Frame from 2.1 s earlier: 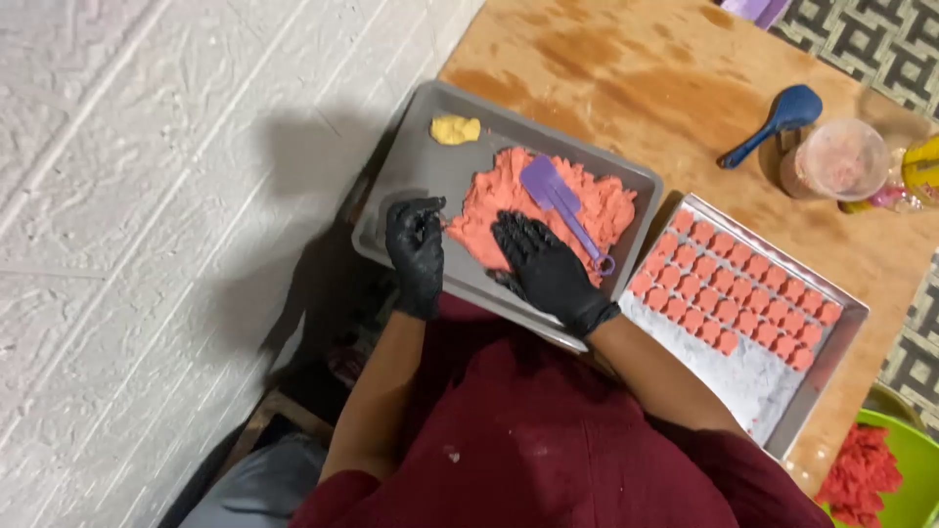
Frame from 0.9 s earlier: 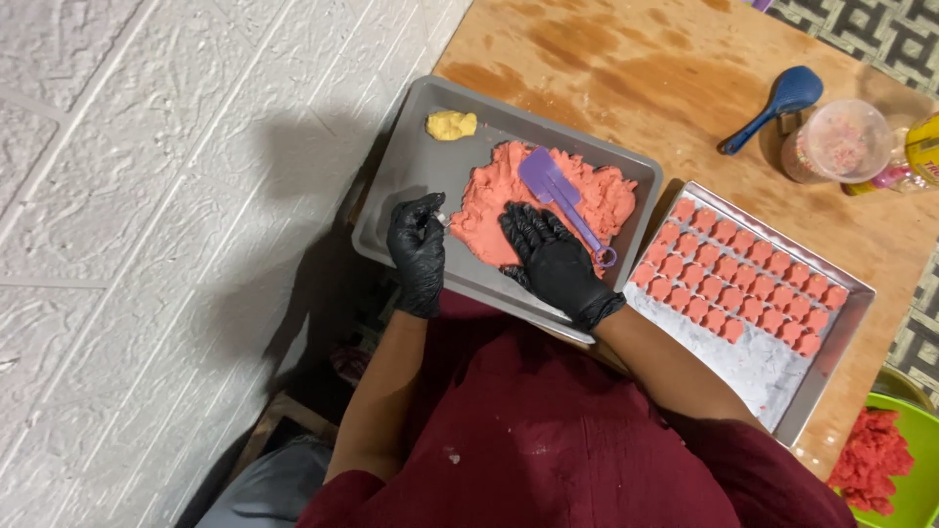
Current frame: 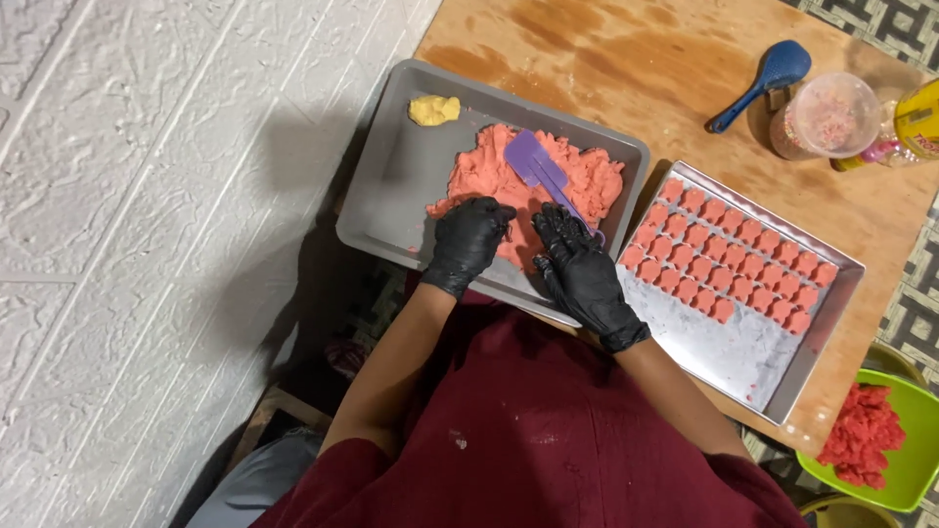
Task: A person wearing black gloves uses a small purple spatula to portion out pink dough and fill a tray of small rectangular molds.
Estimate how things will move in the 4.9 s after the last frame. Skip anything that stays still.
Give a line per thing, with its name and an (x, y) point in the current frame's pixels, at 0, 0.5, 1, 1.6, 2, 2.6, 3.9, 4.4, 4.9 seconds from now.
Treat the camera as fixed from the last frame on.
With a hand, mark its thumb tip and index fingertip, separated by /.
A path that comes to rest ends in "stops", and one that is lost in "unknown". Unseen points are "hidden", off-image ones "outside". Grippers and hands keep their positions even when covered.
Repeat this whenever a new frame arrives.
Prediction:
left hand: (505, 227)/(510, 215) (501, 247)/(498, 210) (505, 247)/(501, 215) (490, 251)/(498, 211) (491, 251)/(505, 212) (492, 253)/(505, 212) (484, 245)/(500, 212) (497, 238)/(488, 186) (524, 273)/(506, 222)
right hand: (538, 258)/(538, 217) (526, 257)/(524, 224) (526, 255)/(522, 225) (511, 254)/(521, 230) (513, 266)/(510, 240) (520, 265)/(510, 239) (572, 202)/(576, 179) (571, 214)/(579, 176) (568, 214)/(592, 182)

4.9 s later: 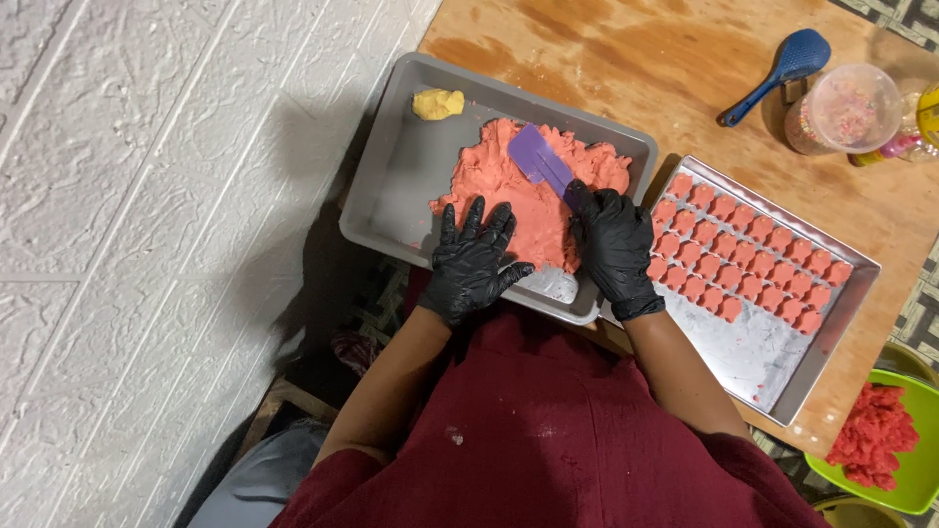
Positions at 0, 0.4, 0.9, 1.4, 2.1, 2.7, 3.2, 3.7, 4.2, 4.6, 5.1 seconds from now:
purple spatula: (556, 176) (561, 173) (571, 234) (561, 239) (556, 227) (553, 223) (561, 228) (560, 224) (565, 222) (555, 219) (565, 222)
left hand: (528, 270)/(510, 217) (524, 270)/(495, 208) (529, 279)/(505, 214) (528, 279)/(499, 215) (527, 277)/(497, 214) (526, 275)/(490, 210) (529, 275)/(489, 210) (528, 279)/(487, 212) (502, 243)/(491, 193) (500, 242)/(489, 189) (500, 237)/(497, 188)
right hand: (573, 210)/(598, 177) (583, 219)/(583, 175) (584, 273)/(588, 243) (575, 264)/(577, 235) (574, 252)/(573, 226) (538, 219)/(535, 195) (516, 202)/(533, 202) (506, 204)/(518, 210) (526, 219)/(526, 216) (513, 217)/(510, 210) (520, 225)/(517, 209)

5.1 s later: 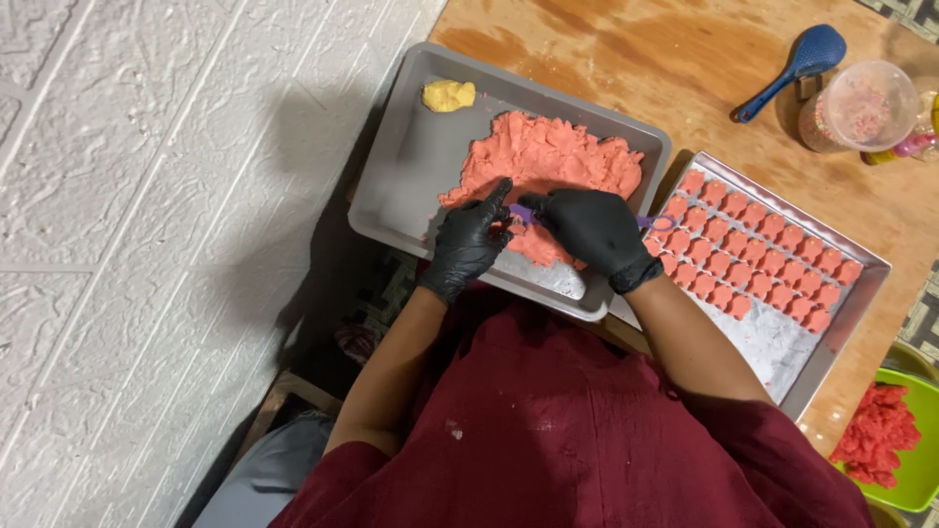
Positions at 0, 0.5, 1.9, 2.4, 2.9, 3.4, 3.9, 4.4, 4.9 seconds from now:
purple spatula: (578, 219) (551, 170) stops
small metal cookie cutter: (512, 224) (499, 218) (529, 229) (534, 232) (533, 233) (543, 223) (543, 226) (545, 234) (578, 242)
flower-shaped pink dough piece: (514, 226) (499, 218) (529, 229) (534, 232) (533, 233) (542, 225) (544, 227) (546, 234) (581, 243)
left hand: (509, 232)/(507, 182) (506, 221)/(497, 175) (514, 227)/(506, 195) (512, 240)/(511, 212) (518, 243)/(514, 214) (493, 239)/(489, 201) (531, 242)/(559, 227) (504, 229)/(505, 197) (561, 232)/(566, 228)
right hand: (531, 221)/(529, 204) (559, 172)/(550, 124) (525, 245)/(520, 204) (529, 246)/(525, 209) (533, 246)/(525, 212) (545, 243)/(542, 205) (533, 245)/(538, 203) (535, 248)/(545, 197) (567, 264)/(592, 209)

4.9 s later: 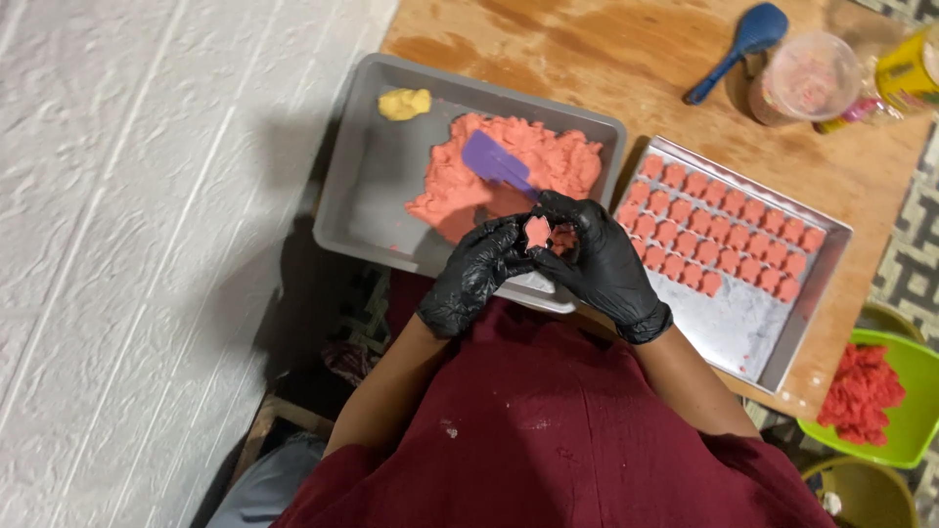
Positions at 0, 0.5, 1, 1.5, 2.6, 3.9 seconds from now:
small metal cookie cutter: (537, 232) (749, 287) (734, 293) (729, 285) (728, 282) hidden
flower-shaped pink dough piece: (537, 232) (744, 287) (729, 293) (724, 286) (723, 282) (724, 277)
left hand: (521, 224)/(526, 219) (495, 219)/(507, 206) (470, 197)/(483, 185) (471, 205)/(482, 189) (464, 195)/(475, 181) (529, 218)/(555, 218)
right hand: (529, 254)/(546, 197) (730, 299)/(760, 284) (725, 301)/(745, 292) (719, 295)/(736, 287) (726, 294)/(735, 288) (616, 280)/(629, 257)

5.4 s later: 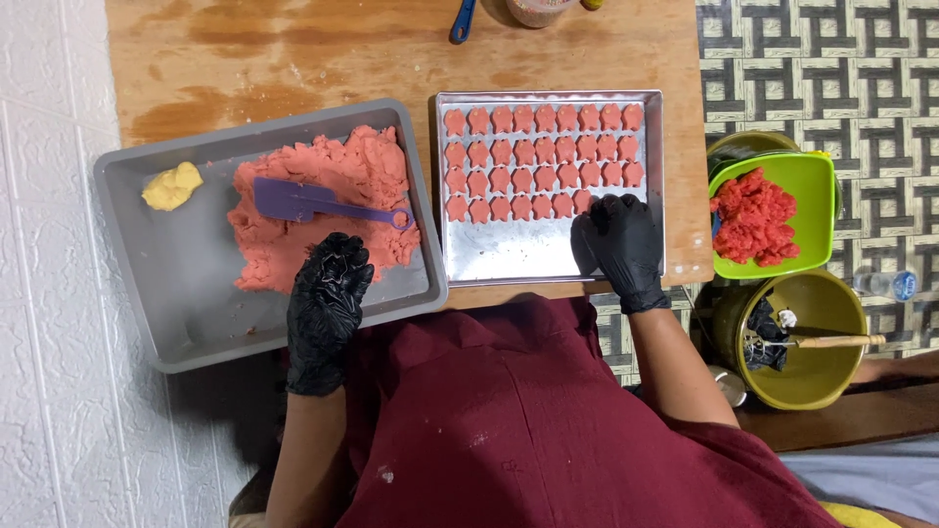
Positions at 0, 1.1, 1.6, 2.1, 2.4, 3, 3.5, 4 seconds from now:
purple spatula: (326, 207) (326, 207) (326, 207) (326, 207) (326, 207) (328, 205) (347, 205) (329, 222)
small metal cookie cutter: (336, 274) (340, 260) (295, 270) (254, 278) (223, 298) (248, 294) (241, 285) (274, 271)
left hand: (303, 265)/(333, 242) (314, 249)/(339, 232) (283, 264)/(295, 244) (280, 284)/(243, 248) (256, 296)/(212, 268) (270, 283)/(237, 260) (263, 278)/(228, 261) (283, 266)/(276, 252)
right hand: (579, 217)/(596, 211) (641, 230)/(633, 223) (623, 260)/(628, 247) (381, 282)/(362, 271) (317, 296)/(317, 277) (365, 214)/(348, 181) (388, 229)/(367, 190) (371, 240)/(340, 196)

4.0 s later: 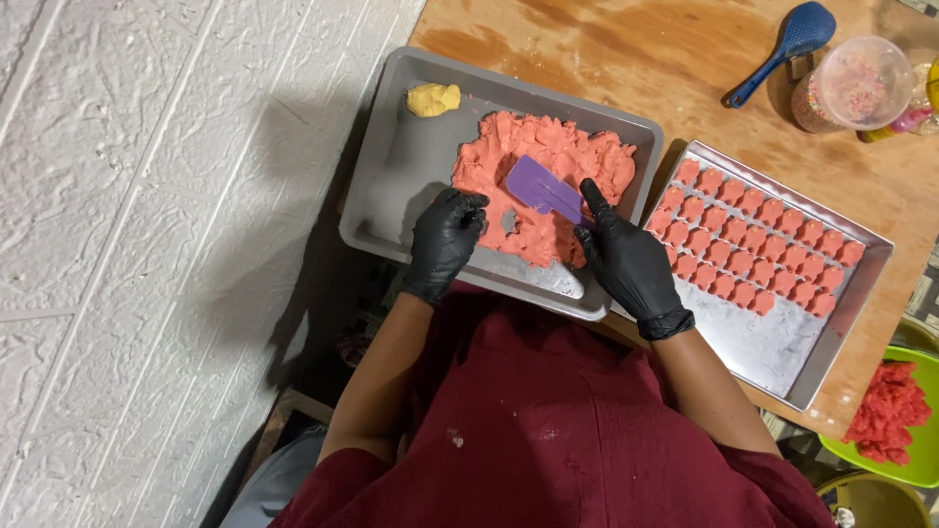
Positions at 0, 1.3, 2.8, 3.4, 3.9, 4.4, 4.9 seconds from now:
purple spatula: (562, 201) (563, 150) (557, 146) (557, 146) (563, 145) (555, 156) (551, 214)
left hand: (482, 214)/(485, 199) (477, 234)/(482, 202) (464, 230)/(467, 190) (490, 225)/(466, 210) (470, 234)/(458, 187) (482, 239)/(454, 179) (488, 238)/(458, 176)
right hand: (585, 235)/(590, 185) (569, 193)/(584, 143) (511, 230)/(507, 216) (502, 255)/(494, 242) (563, 183)/(576, 154) (581, 197)/(588, 141) (569, 248)/(567, 220)

